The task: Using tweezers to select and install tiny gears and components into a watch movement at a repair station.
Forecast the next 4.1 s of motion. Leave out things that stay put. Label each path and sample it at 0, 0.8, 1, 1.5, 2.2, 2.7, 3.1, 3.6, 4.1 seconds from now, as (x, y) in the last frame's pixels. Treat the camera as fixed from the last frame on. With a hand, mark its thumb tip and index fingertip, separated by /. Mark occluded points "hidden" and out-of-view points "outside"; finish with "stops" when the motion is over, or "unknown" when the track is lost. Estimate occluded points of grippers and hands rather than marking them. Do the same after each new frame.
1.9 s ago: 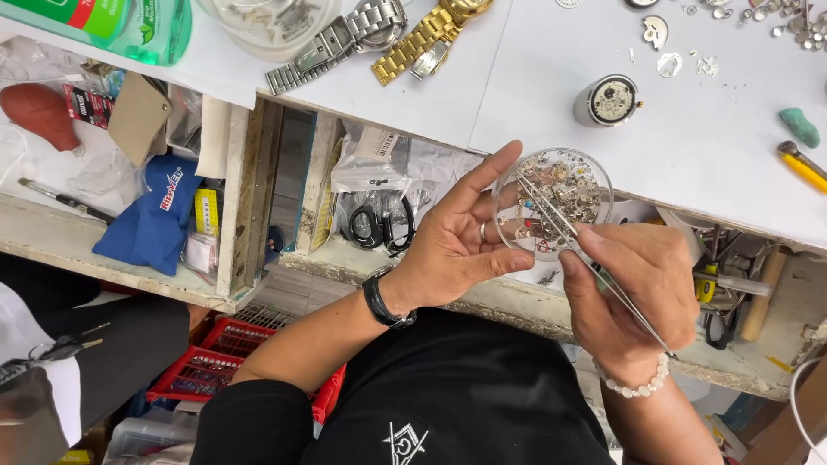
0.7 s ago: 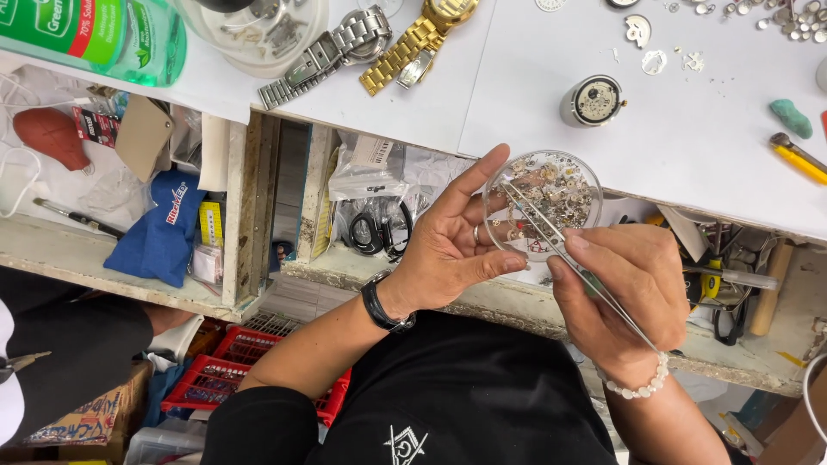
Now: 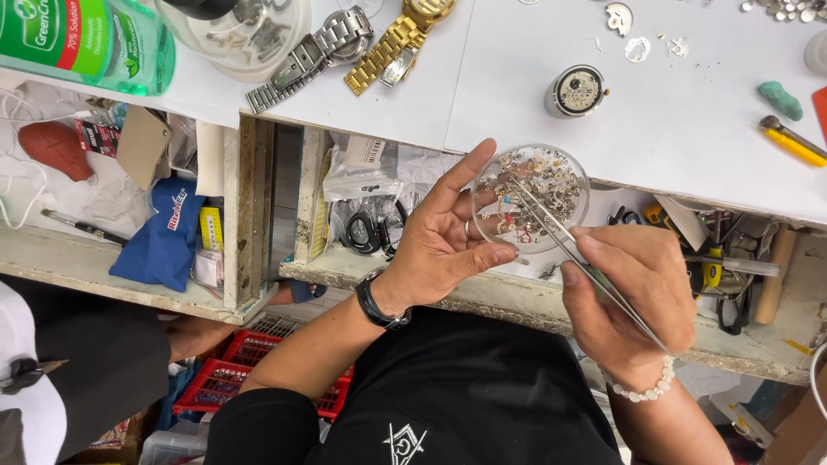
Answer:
metal tweezers: (592, 269) (620, 276) (617, 284) (585, 280) (600, 298) (608, 303) (601, 290) (619, 298) (586, 295)
round clear dish of tiny watch parts: (530, 198) (530, 197) (530, 197) (528, 197) (530, 196) (532, 197) (532, 196) (522, 190) (511, 188)
left hand: (508, 255)/(486, 155) (511, 256)/(486, 155) (512, 255)/(487, 154) (512, 256)/(485, 153) (517, 257)/(485, 149) (525, 260)/(486, 155) (527, 258)/(486, 157) (526, 258)/(468, 162) (527, 252)/(455, 169)
right hand: (572, 260)/(586, 246) (602, 274)/(621, 252) (599, 278)/(614, 257) (566, 270)/(580, 258) (580, 287)/(594, 274) (585, 279)/(598, 274) (583, 272)/(593, 265) (604, 287)/(615, 283) (571, 268)/(575, 266)

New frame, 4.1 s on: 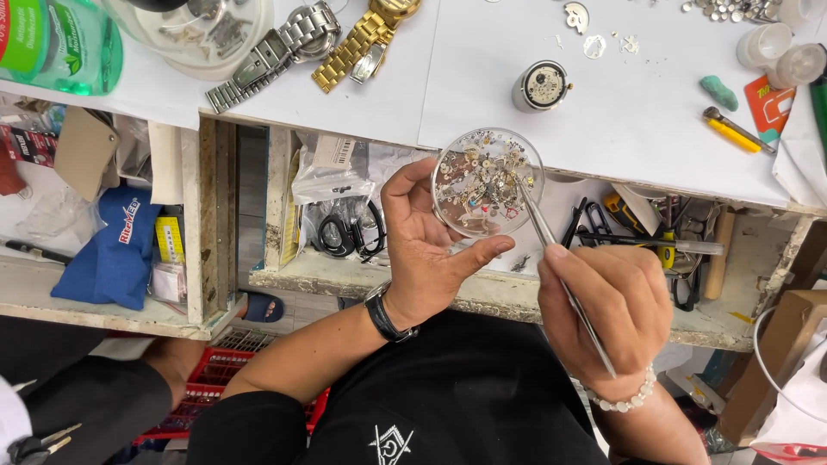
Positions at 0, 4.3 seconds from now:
metal tweezers: (566, 282) (448, 282)
right hand: (550, 257)/(555, 254) (455, 309)/(452, 286)

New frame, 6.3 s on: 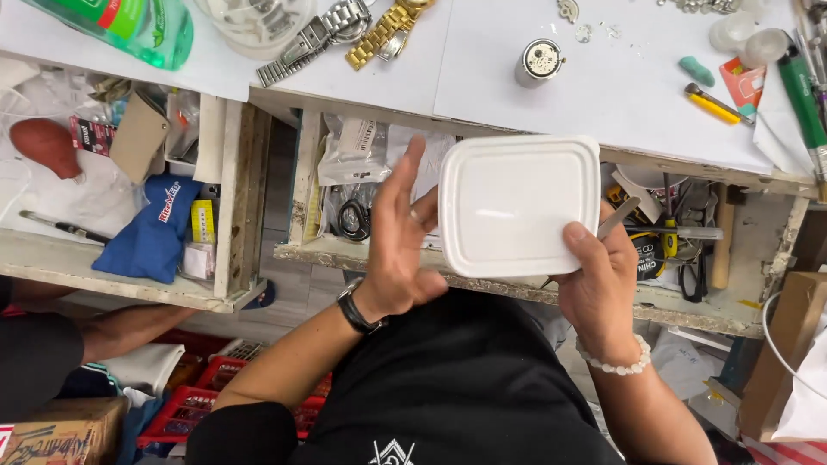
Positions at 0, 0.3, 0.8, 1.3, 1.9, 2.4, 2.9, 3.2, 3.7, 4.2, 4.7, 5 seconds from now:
metal tweezers: (607, 226) (591, 235) (632, 203) (632, 201) (591, 182) (560, 180) (529, 177) (562, 179) (611, 180) (631, 190) (609, 240) (624, 259)
clear rectangular tub of watch gears: (519, 213) (514, 214) (540, 199) (526, 205) (520, 224) (509, 217) (511, 215) (517, 225) (517, 201) (512, 204) (513, 205) (519, 209)
white plastic lid: (519, 205) (514, 204) (545, 174) (523, 176) (516, 199) (506, 193) (519, 191) (525, 195) (486, 174) (485, 200) (479, 194) (482, 185)
left hand: (445, 291)/(403, 154) (423, 164)/(514, 163) (486, 117)/(583, 130) (460, 144)/(556, 144) (477, 166)/(555, 183) (487, 167)/(538, 191) (490, 171)/(546, 207) (498, 176)/(546, 211) (456, 155)/(549, 175) (461, 156)/(527, 180) (459, 161)/(523, 174) (454, 161)/(525, 177)
right hand: (580, 223)/(573, 198) (552, 234)/(576, 201) (578, 210)/(614, 162) (568, 196)/(609, 158) (548, 211)/(565, 164) (490, 193)/(514, 151) (497, 212)/(525, 170) (519, 198)/(521, 182) (570, 190)/(592, 152) (591, 184)/(594, 192) (562, 231)/(580, 235) (581, 246)/(580, 261)

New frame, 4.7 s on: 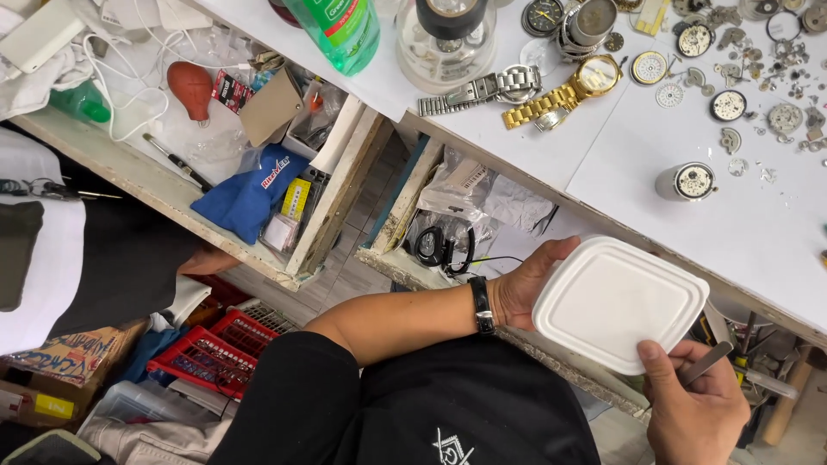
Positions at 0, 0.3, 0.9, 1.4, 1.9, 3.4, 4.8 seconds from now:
metal tweezers: (695, 369) (711, 398) (766, 439) outside outside (687, 384) (746, 407)
white plastic lid: (619, 305) (637, 313) (774, 395) (738, 348) stops
left hand: (572, 242)/(631, 276) (572, 243)/(637, 283) (571, 225)/(654, 265) (570, 227)/(651, 275) (570, 232)/(653, 272) (586, 222)/(664, 270) (573, 218)/(644, 264)
right hand: (647, 341)/(664, 352) (668, 368)/(659, 379) outside (779, 440)/(792, 441) outside (645, 355)/(662, 348) (703, 364)/(725, 360)

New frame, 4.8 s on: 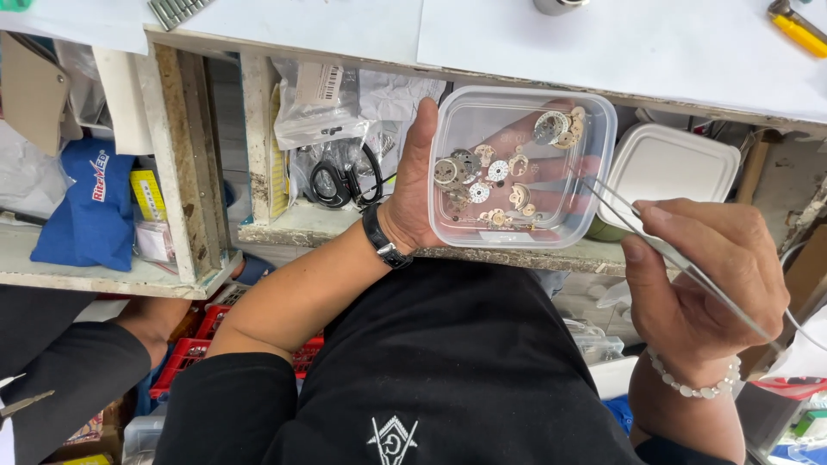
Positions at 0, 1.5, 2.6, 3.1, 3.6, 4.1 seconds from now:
metal tweezers: (682, 265) (604, 247) (561, 271) (537, 276) (585, 265) (564, 291)
left hand: (421, 105)/(551, 116) (429, 108)/(556, 126) (438, 107)/(551, 127) (441, 110)/(556, 132) (434, 108)/(540, 119) (435, 106)/(549, 107)
right hand: (629, 228)/(653, 216) (589, 230)/(595, 233) (541, 246)/(548, 248) (525, 263)/(521, 259) (558, 244)/(571, 242) (540, 280)/(554, 271)

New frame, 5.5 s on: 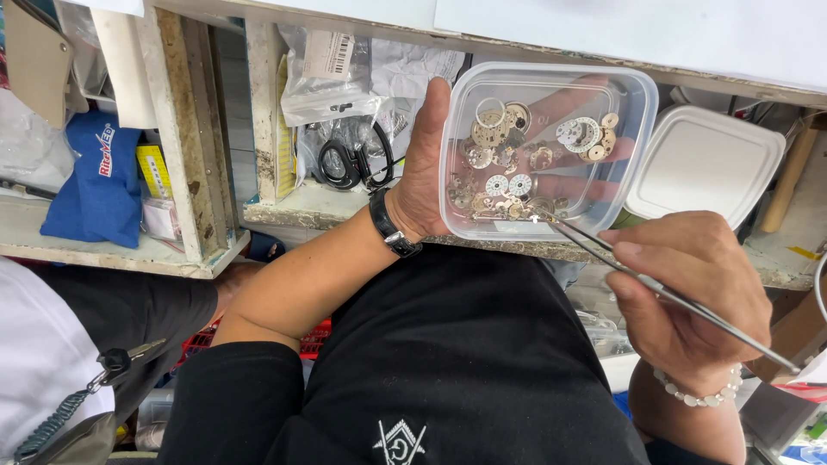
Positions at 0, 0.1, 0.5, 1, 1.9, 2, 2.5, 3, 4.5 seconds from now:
metal tweezers: (669, 293) (651, 291) (646, 278) (672, 284) (733, 223) (738, 219) (757, 199) (750, 241) (722, 257)
clear rectangular tub of watch gears: (547, 152) (545, 149) (544, 149) (545, 151) (525, 163) (528, 164) (529, 154) (535, 163) (544, 178)
white plastic lid: (706, 168) (706, 168) (706, 168) (706, 168) (706, 167) (702, 168) (721, 186) (695, 206) (683, 210)
left hand: (437, 86)/(597, 90) (434, 79)/(596, 86) (431, 80)/(595, 87) (436, 76)/(601, 93) (429, 105)/(527, 105) (426, 109)/(532, 106) (415, 92)/(546, 101) (427, 113)/(585, 98) (450, 110)/(594, 116)
right hand: (614, 271)/(628, 254) (600, 270)/(613, 256) (602, 263)/(619, 247) (622, 259)/(635, 242) (659, 238)/(742, 146) (655, 235)/(742, 147) (671, 245)/(757, 163) (668, 271)/(756, 187) (612, 295)/(743, 190)

